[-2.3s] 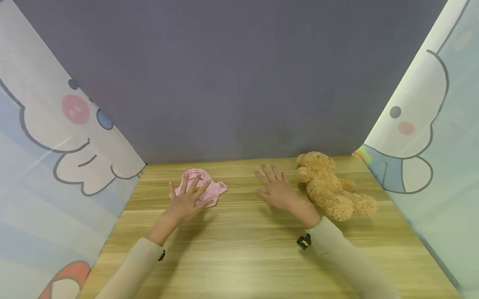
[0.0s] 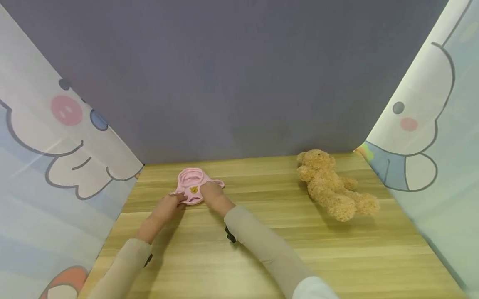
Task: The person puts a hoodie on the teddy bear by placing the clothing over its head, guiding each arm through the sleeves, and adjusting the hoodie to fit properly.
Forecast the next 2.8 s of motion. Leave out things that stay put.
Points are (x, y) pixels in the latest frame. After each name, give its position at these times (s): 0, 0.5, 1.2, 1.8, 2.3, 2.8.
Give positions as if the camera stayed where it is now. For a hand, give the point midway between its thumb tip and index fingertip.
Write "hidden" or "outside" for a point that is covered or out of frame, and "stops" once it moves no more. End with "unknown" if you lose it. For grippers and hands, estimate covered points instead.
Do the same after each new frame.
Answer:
small pink hoodie: (192, 185) (193, 184) (195, 183) (201, 177) (209, 176) (228, 169)
left hand: (181, 205) (182, 203) (179, 201) (184, 191) (190, 180) (209, 166)
right hand: (202, 196) (206, 193) (204, 192) (211, 187) (219, 172) (240, 161)

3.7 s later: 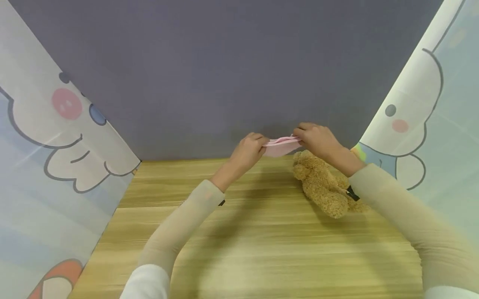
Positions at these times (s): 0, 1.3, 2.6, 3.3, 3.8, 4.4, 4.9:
small pink hoodie: (281, 146) (305, 163) (255, 166) (236, 172) (243, 158) (239, 170) (241, 173)
tan teddy bear: (323, 183) (320, 189) (265, 192) (248, 197) (249, 191) stops
left hand: (269, 144) (308, 185) (251, 187) (230, 190) (233, 163) (227, 186) (232, 191)
right hand: (298, 140) (322, 178) (267, 184) (252, 185) (260, 166) (257, 184) (256, 191)

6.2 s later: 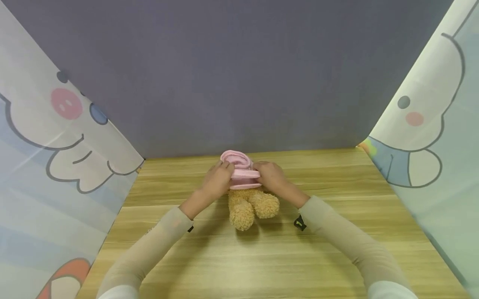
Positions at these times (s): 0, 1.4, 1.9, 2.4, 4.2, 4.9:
small pink hoodie: (241, 169) (242, 146) (243, 152) (241, 156) (243, 159) (248, 159)
tan teddy bear: (247, 198) (247, 198) (247, 198) (247, 194) (247, 192) (258, 197)
left hand: (230, 175) (231, 149) (230, 161) (229, 172) (228, 169) (232, 170)
right hand: (256, 176) (250, 152) (254, 161) (252, 168) (261, 175) (263, 174)

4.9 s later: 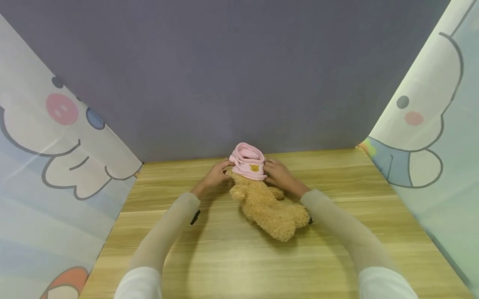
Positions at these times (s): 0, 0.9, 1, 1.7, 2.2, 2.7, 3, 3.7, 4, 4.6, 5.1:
small pink hoodie: (249, 162) (247, 158) (245, 160) (246, 163) (242, 165) (233, 166) (233, 168) (231, 169) (229, 169) (231, 170) (235, 167)
tan teddy bear: (262, 202) (260, 199) (259, 201) (249, 200) (246, 202) (247, 203) (246, 205) (242, 208) (241, 210) (241, 207) (241, 202)
left hand: (232, 173) (231, 172) (230, 174) (247, 182) (241, 188) (249, 194) (251, 199) (241, 207) (238, 209) (238, 201) (226, 185)
right hand: (264, 177) (264, 172) (264, 175) (260, 174) (260, 175) (252, 174) (252, 178) (250, 174) (252, 178) (248, 188) (244, 182)

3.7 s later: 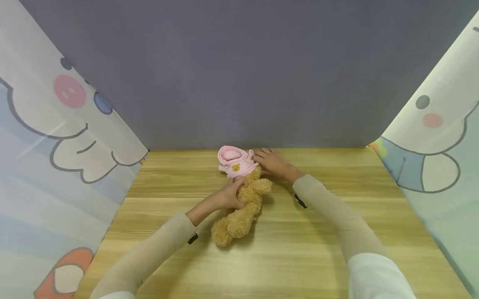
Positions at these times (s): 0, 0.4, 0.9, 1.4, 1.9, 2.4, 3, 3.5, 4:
small pink hoodie: (237, 162) (235, 162) (237, 163) (241, 160) (247, 158) (248, 158) stops
tan teddy bear: (246, 202) (245, 203) (245, 200) (246, 196) (250, 193) (256, 194) (258, 194) (255, 194) (260, 195)
left hand: (245, 201) (242, 202) (242, 194) (231, 178) (236, 172) (243, 178) (239, 182) stops
right hand: (256, 168) (258, 171) (253, 182) (250, 175) (251, 171) (254, 164) (257, 172) (258, 184) (264, 184)

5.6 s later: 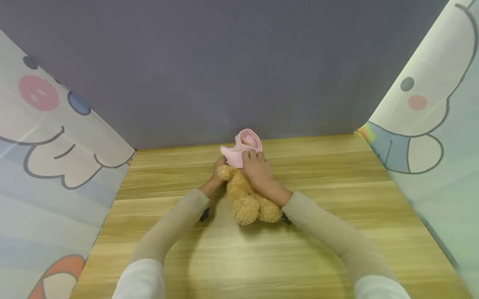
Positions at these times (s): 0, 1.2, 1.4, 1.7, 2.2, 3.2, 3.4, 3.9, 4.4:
small pink hoodie: (241, 149) (239, 155) (239, 159) (239, 157) (235, 166) (234, 167) (233, 166) (236, 166) (244, 159)
left hand: (232, 164) (234, 170) (232, 178) (232, 175) (230, 175) (226, 164) (228, 161) (231, 154) (238, 159)
right hand: (244, 161) (241, 160) (241, 163) (245, 160) (241, 170) (238, 154) (238, 154) (245, 154) (250, 149)

